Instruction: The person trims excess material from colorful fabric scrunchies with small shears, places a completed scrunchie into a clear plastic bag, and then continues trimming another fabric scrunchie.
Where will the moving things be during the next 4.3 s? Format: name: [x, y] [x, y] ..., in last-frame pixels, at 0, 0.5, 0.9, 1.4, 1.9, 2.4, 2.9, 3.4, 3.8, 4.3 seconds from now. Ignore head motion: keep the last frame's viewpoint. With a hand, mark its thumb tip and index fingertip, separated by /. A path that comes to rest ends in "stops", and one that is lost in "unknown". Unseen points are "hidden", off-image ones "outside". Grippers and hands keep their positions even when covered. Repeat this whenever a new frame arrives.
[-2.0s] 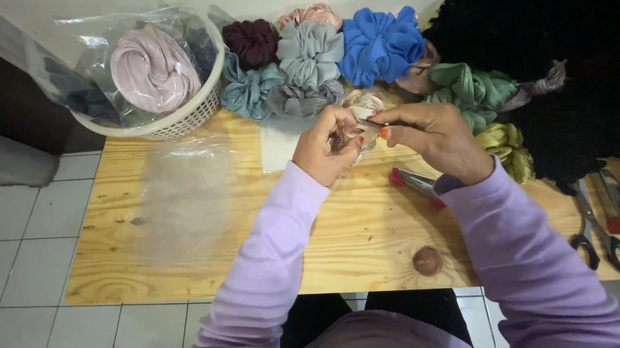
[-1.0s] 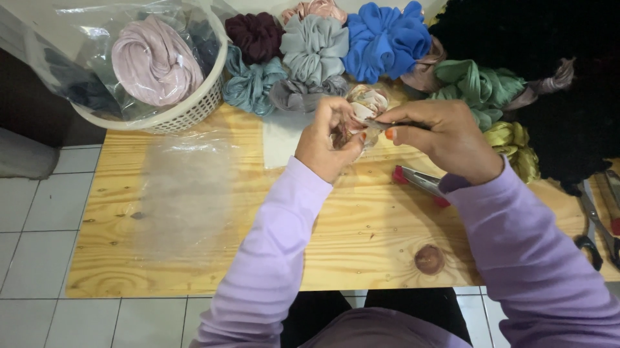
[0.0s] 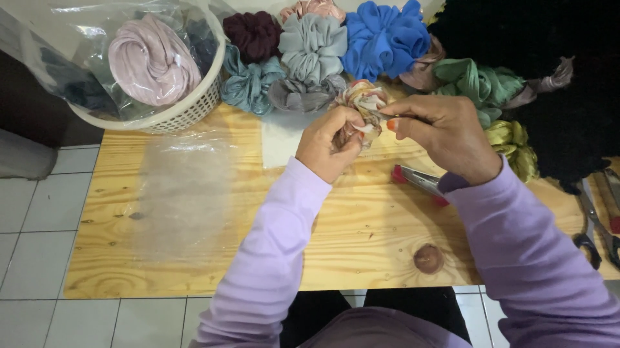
small black thread snips: [395, 116] [390, 114] [388, 115] [387, 115] [390, 115] [388, 116] [392, 115] [389, 108] [389, 112] [404, 99]
left hand: [363, 136]/[363, 124] [357, 131]/[352, 94] [351, 130]/[356, 115] [354, 129]/[355, 116] [356, 128]/[354, 107] [357, 125]/[356, 114] [363, 129]/[359, 118] [359, 132]/[355, 83] [360, 131]/[362, 106] [354, 131]/[362, 110]
right hand: [390, 125]/[383, 113] [389, 125]/[384, 107] [386, 125]/[378, 109] [390, 125]/[382, 108] [389, 124]/[384, 99] [386, 125]/[382, 104] [393, 123]/[389, 108] [390, 121]/[386, 103] [386, 122]/[383, 101] [398, 110]/[399, 89]

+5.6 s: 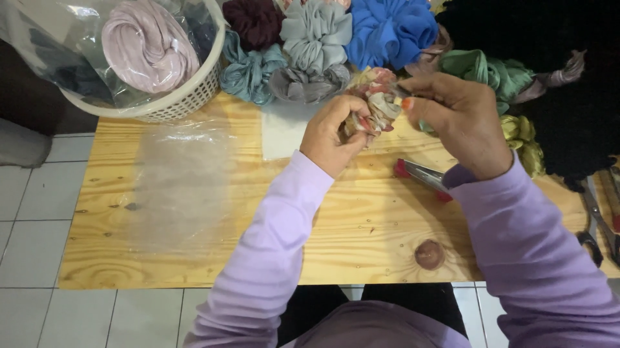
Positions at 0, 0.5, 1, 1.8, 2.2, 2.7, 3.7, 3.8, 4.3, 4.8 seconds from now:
floral patterned scrunchie: [373, 102] [352, 105] [363, 116] [383, 126] [369, 111] [361, 96] [363, 105] [364, 105] [368, 107] [367, 118]
small black thread snips: [409, 93] [416, 77] [419, 106] [430, 87] [420, 82] [396, 115] [395, 122] [398, 116] [386, 115] [395, 108]
left hand: [366, 133]/[366, 113] [317, 99]/[322, 77] [351, 103]/[348, 98] [361, 137]/[370, 100] [359, 131]/[373, 90] [358, 113]/[364, 82] [362, 120]/[362, 84] [361, 119]/[359, 86] [363, 122]/[350, 98] [355, 119]/[344, 103]
right hand: [405, 105]/[408, 83] [418, 85]/[415, 70] [390, 119]/[401, 86] [412, 96]/[425, 108] [408, 101]/[411, 74] [382, 124]/[375, 103] [381, 130]/[379, 110] [388, 124]/[387, 102] [382, 124]/[379, 109] [390, 115]/[382, 105]

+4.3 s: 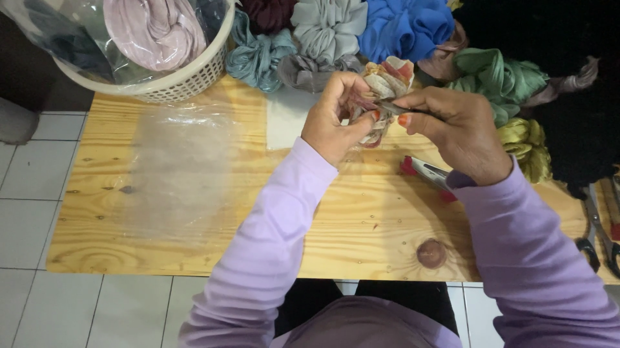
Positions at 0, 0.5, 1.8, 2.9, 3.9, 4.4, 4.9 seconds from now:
floral patterned scrunchie: [382, 100] [380, 111] [377, 106] [382, 102] [393, 110] [403, 195] [401, 206]
small black thread snips: [402, 109] [416, 101] [422, 100] [417, 101] [461, 128] [452, 159] [475, 193]
left hand: [376, 115]/[364, 89] [367, 112]/[357, 94] [370, 111]/[367, 87] [375, 108]/[369, 101] [368, 108]/[368, 88] [415, 235]/[425, 218] [343, 202]/[336, 156]
right hand: [397, 118]/[395, 102] [406, 109]/[399, 98] [407, 110]/[403, 90] [406, 112]/[402, 87] [439, 133]/[442, 114] [441, 161]/[445, 141] [409, 253]/[419, 180]

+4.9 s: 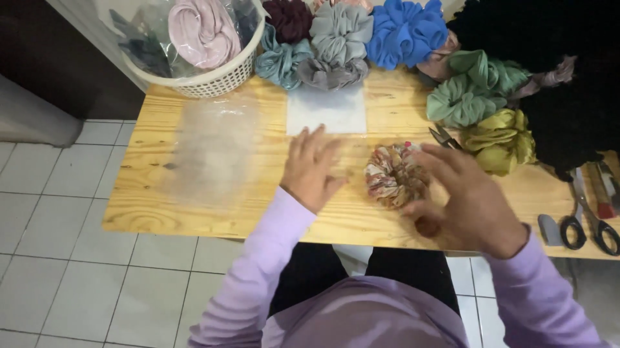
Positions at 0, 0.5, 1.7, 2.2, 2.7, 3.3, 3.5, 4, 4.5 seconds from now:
clear plastic bag: [215, 152] [215, 152] [326, 181] [367, 204] [377, 204] [344, 170] [337, 184] [362, 270] [347, 264]
left hand: [350, 179]/[344, 138] [281, 162]/[249, 131] [283, 198]/[295, 204] [310, 216]/[345, 167] [348, 200]/[355, 189] [275, 147]/[273, 150] [285, 175]/[266, 186] [361, 260]/[340, 260] [351, 316]/[365, 260]
right hand: [404, 215]/[412, 153] [397, 214]/[401, 178] [408, 215]/[404, 154] [407, 183]/[401, 175] [393, 197]/[387, 194] [406, 193]/[402, 195] [410, 195]/[426, 170] [399, 317]/[374, 295] [373, 299]/[358, 278]

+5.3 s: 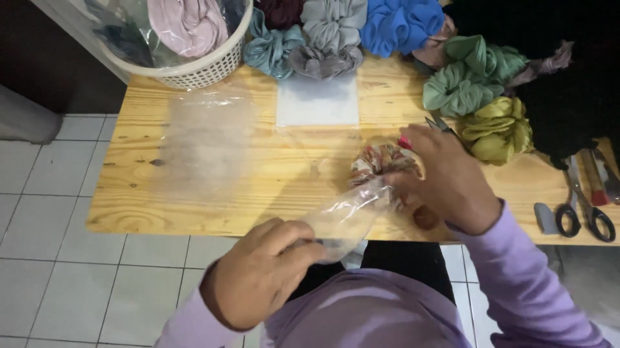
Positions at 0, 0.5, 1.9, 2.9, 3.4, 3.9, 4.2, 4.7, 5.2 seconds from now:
floral patterned scrunchie: [386, 174] [434, 167] [424, 240] [382, 196] [404, 169] [428, 166] [450, 162] [401, 202] [408, 192]
clear plastic bag: [347, 217] [347, 193] [355, 171] [339, 131] [333, 143] [332, 138] [344, 141] [376, 153] [374, 156]
left hand: [309, 253]/[334, 253] [295, 214]/[319, 209] [320, 175]/[338, 160] [361, 154]/[385, 137] [335, 133]/[349, 126] [350, 142]/[334, 148] [335, 156]/[352, 126] [355, 143]/[366, 132] [347, 165]/[370, 161]
right hand: [392, 180]/[407, 130] [439, 175]/[441, 133] [425, 241]/[424, 186] [383, 206]/[372, 159] [406, 181]/[417, 140] [430, 181]/[449, 134] [450, 180]/[482, 129] [407, 219]/[388, 168] [412, 200]/[399, 146]

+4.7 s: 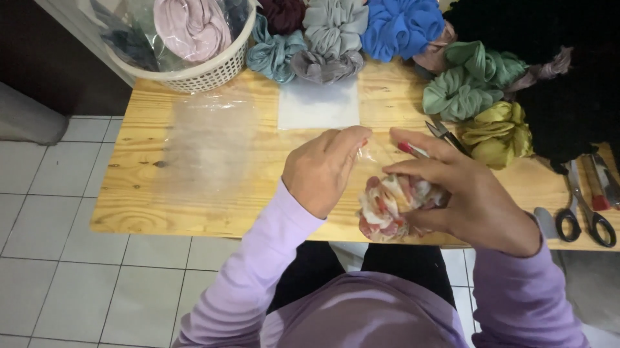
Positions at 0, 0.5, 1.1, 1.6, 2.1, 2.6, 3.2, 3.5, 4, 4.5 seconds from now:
floral patterned scrunchie: [399, 205] [406, 195] [395, 221] [395, 246] [388, 216] [390, 125] [362, 125] [360, 102] [370, 112] [355, 104]
clear plastic bag: [375, 157] [373, 159] [380, 158] [375, 138] [364, 105] [356, 106] [336, 112] [330, 114] [363, 102] [357, 101]
left hand: [354, 146]/[365, 135] [346, 168]/[369, 164] [351, 153]/[374, 137] [327, 150]/[361, 104] [330, 122]/[351, 82] [348, 127]/[357, 82] [339, 142]/[363, 80] [362, 146]/[389, 90] [349, 130]/[372, 75] [335, 121]/[353, 62]
right hand: [406, 221]/[387, 171] [411, 203]/[398, 150] [403, 240]/[384, 190] [399, 253]/[369, 214] [389, 217]/[372, 185] [393, 140]/[436, 128] [378, 135]/[374, 123] [385, 116]/[390, 115] [399, 119]/[390, 104] [375, 139]/[386, 95]

